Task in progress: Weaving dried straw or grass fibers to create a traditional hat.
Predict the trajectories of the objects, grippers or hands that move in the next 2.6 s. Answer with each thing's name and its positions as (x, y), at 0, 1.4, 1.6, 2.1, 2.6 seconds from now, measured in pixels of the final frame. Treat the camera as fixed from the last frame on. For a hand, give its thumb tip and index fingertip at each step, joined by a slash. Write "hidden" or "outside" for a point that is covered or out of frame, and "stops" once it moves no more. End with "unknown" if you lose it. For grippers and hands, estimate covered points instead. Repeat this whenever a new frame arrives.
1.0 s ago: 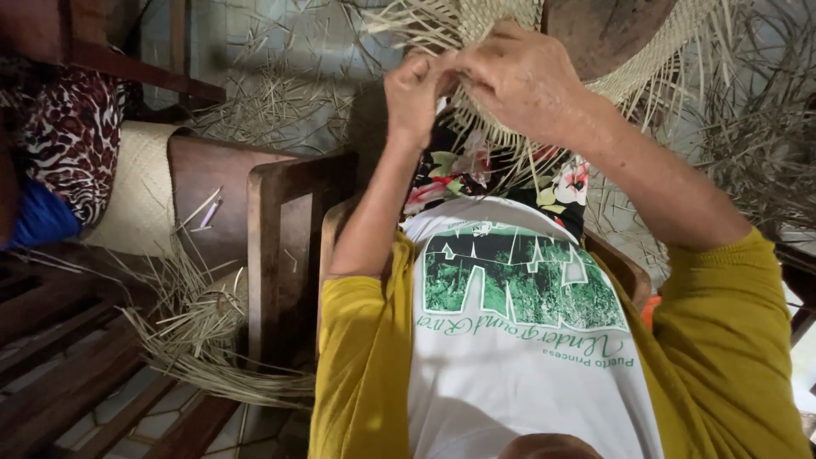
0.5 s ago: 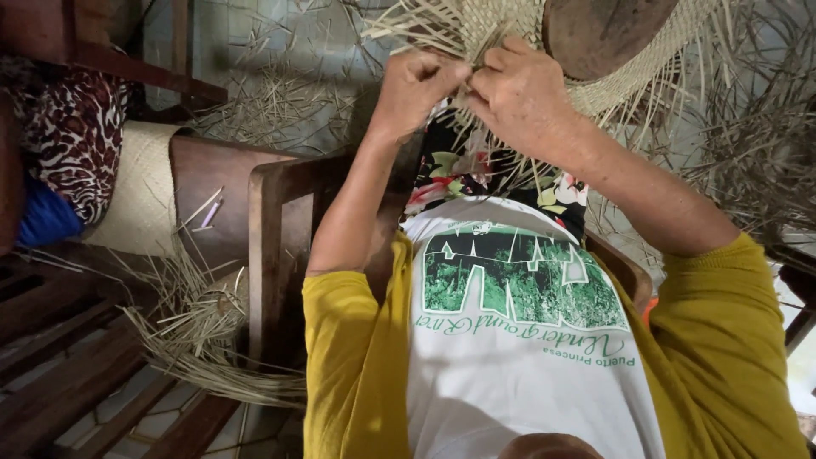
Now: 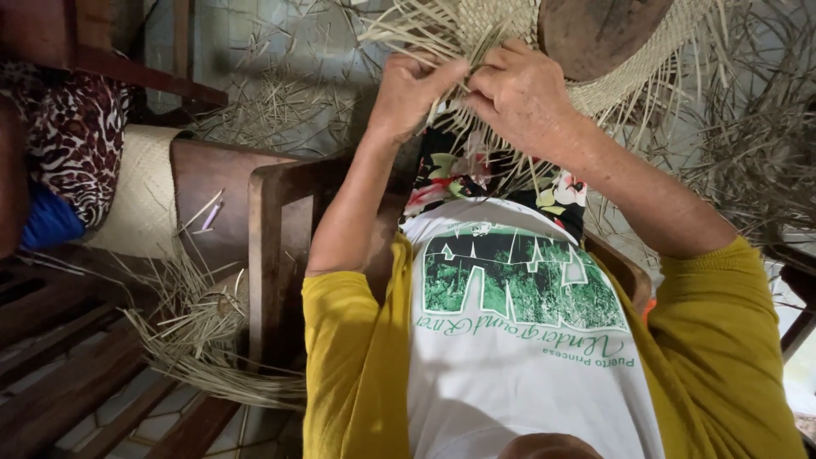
right hand: (460, 101)/(481, 94) (483, 70)/(459, 41) (443, 64)/(440, 62) (454, 58)/(462, 67) (456, 63)/(465, 71)

